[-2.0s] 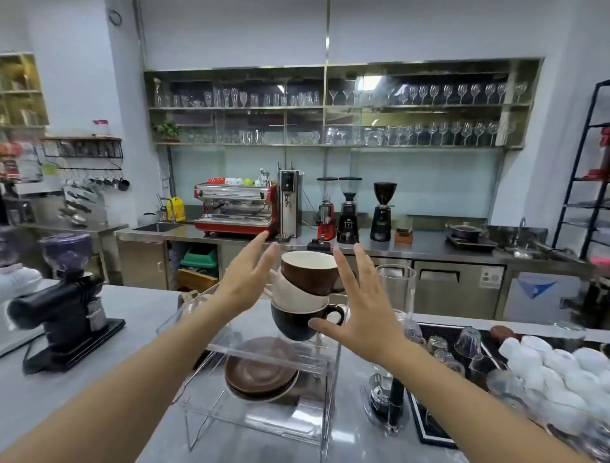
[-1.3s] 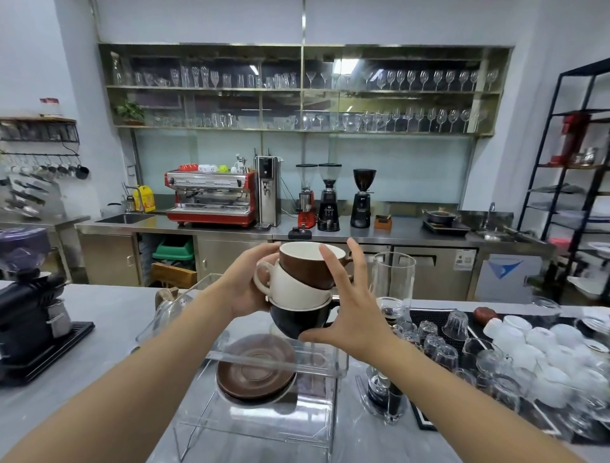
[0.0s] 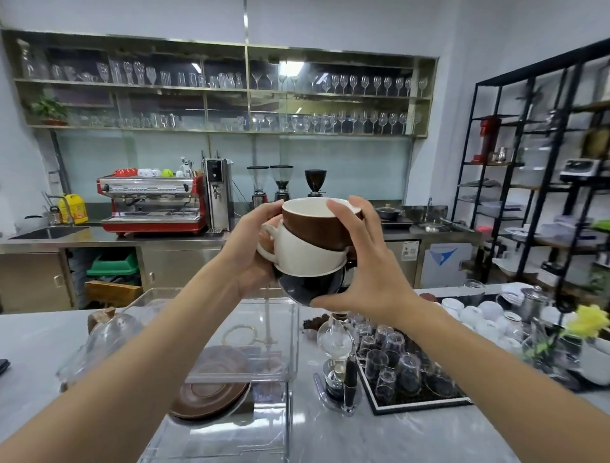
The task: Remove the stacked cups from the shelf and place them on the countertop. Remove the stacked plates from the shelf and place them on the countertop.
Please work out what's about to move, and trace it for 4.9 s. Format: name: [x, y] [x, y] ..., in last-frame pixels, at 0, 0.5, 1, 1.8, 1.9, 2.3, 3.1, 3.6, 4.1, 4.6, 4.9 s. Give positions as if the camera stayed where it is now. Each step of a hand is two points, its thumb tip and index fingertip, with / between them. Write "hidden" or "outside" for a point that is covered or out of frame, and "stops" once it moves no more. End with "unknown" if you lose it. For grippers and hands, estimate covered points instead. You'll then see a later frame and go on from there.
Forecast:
brown cup with white interior: [318, 223] [406, 260] [394, 349] [374, 390] [373, 391] [373, 394] [375, 399] stops
white cup: [307, 256] [397, 293] [388, 384] [368, 427] [367, 428] [366, 432] stops
black cup with white interior: [309, 285] [399, 321] [391, 409] [370, 451] [369, 452] [369, 455] [365, 452] stops
left hand: [285, 206]/[309, 215] [369, 243]/[391, 250] [361, 336]/[371, 337] [356, 385]/[357, 391] [352, 385]/[356, 391] [349, 388]/[354, 396] [326, 393]/[341, 392] [318, 452]/[339, 448] outside outside outside
right hand: [310, 299]/[327, 205] [399, 335]/[422, 244] [400, 424]/[406, 341] [373, 454]/[378, 381] [373, 453]/[378, 381] [373, 455]/[380, 384] outside/[386, 388] outside/[405, 418] outside outside outside/[223, 455]

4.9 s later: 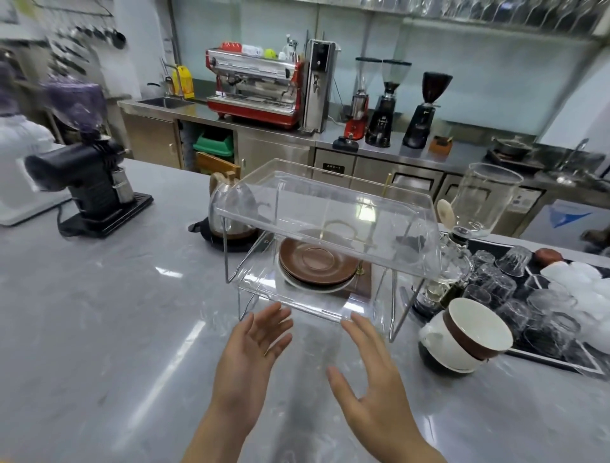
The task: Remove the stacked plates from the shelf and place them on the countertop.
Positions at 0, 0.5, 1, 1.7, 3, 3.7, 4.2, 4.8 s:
brown saucer: [319, 258] [319, 258] [316, 256] [313, 261] [311, 397] [430, 451] [448, 461] [447, 456]
black saucer: hidden hidden [313, 296] [308, 304] [301, 459] outside outside hidden
white saucer: [315, 288] [315, 288] hidden hidden hidden outside outside outside
left hand: [250, 314]/[279, 307] [263, 256]/[279, 244] [283, 229]/[304, 228] [278, 234]/[299, 228] [267, 394]/[259, 361] [390, 439]/[388, 408] [413, 444]/[407, 420] [415, 437]/[408, 420]
right hand: [326, 367]/[337, 319] [332, 282]/[343, 256] [345, 247]/[341, 240] [345, 238]/[338, 235] [359, 414]/[344, 371] outside/[480, 430] outside/[493, 433] outside/[491, 427]

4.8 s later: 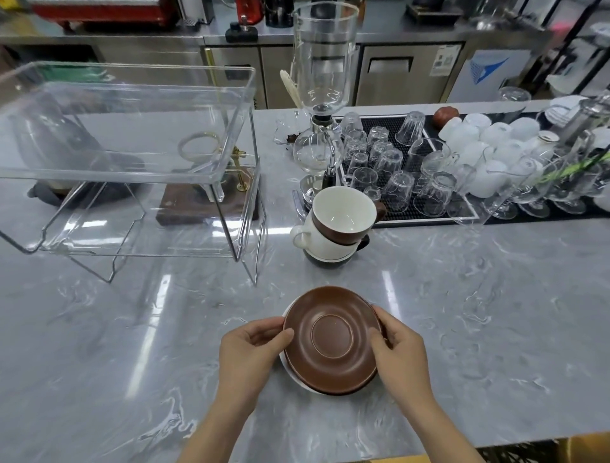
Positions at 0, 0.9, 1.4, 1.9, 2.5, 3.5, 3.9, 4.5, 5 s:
brown saucer: [332, 338] [329, 337] [329, 338] [343, 333] [424, 297] [428, 269] stops
white saucer: [300, 382] [331, 342] stops
left hand: [292, 337]/[285, 323] [291, 329]/[274, 356] [289, 334]/[277, 363] [302, 327]/[285, 356] [386, 283]/[362, 302] [397, 260]/[381, 272] [398, 261]/[381, 272] [392, 266]/[371, 288] [321, 298]/[307, 329]
right hand: [372, 330]/[359, 304] [371, 325]/[391, 356] [371, 329]/[390, 358] [387, 328]/[410, 358] [467, 299]/[484, 331] [463, 268]/[476, 292] [462, 268]/[477, 292] [454, 274]/[477, 304] [395, 304]/[418, 333]

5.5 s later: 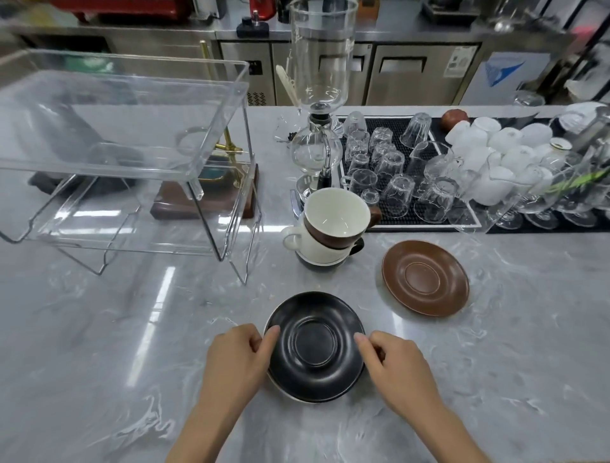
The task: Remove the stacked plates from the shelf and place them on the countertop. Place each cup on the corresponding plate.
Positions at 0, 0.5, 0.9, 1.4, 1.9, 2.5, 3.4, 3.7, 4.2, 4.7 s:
black saucer: [315, 345] [316, 338] [372, 332] [428, 370] [429, 374] [432, 375] [433, 369] stops
left hand: [276, 325]/[255, 359] [276, 321]/[253, 356] [337, 306]/[312, 335] [413, 335]/[381, 348] [415, 341]/[385, 348] [423, 335]/[389, 345] [317, 292]/[298, 309] [329, 269]/[305, 236] [349, 248]/[312, 194] [345, 252]/[318, 196]
right hand: [358, 336]/[381, 367] [360, 331]/[380, 361] [426, 336]/[451, 374] [497, 384]/[520, 432] [495, 384]/[514, 429] [494, 379]/[529, 425] [377, 300]/[399, 322] [366, 275]/[380, 248] [346, 248]/[366, 191] [343, 248]/[346, 198]

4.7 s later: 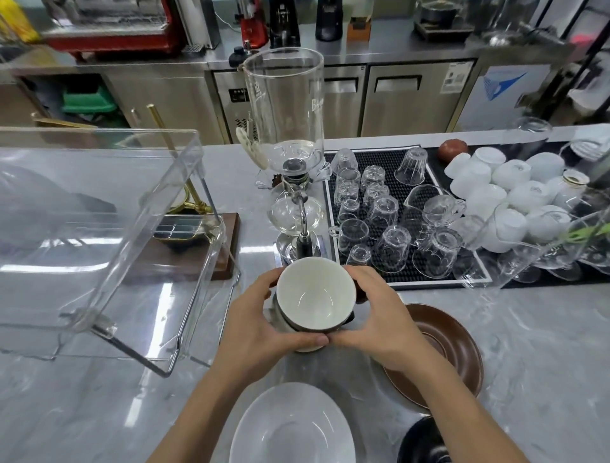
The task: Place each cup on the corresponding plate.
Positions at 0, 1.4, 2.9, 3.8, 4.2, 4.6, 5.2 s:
brown cup with white interior: [315, 296] [421, 337] [436, 336] [435, 346] [440, 349] stops
left hand: [325, 346]/[294, 270] [435, 425]/[407, 299] [438, 359]/[440, 318] [415, 380]/[413, 321] [428, 385]/[409, 318] [422, 391]/[386, 313] [317, 363]/[277, 300]
right hand: [324, 340]/[327, 270] [474, 353]/[465, 316] [476, 345]/[470, 331] [474, 369]/[476, 355] [486, 370]/[486, 337] [452, 371]/[462, 323] [362, 350]/[367, 293]

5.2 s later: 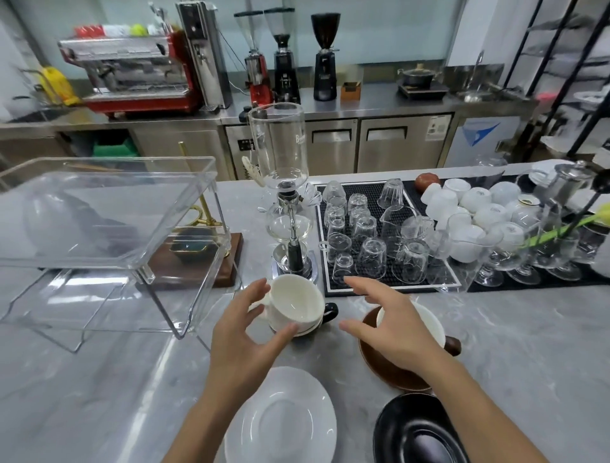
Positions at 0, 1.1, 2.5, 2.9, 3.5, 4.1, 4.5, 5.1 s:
white cup: [295, 304] [292, 301] [286, 314] [282, 344] [275, 399] [275, 420] stops
left hand: [299, 328]/[268, 281] [258, 306]/[260, 294] [251, 344]/[245, 331] [237, 371]/[235, 360] [235, 420]/[235, 410] [237, 435]/[243, 423] stops
right hand: [338, 323]/[340, 277] [281, 332]/[295, 269] [289, 371]/[290, 275] [282, 409]/[280, 302] outside/[268, 360] outside/[265, 379] outside/[264, 383] outside/[267, 373]

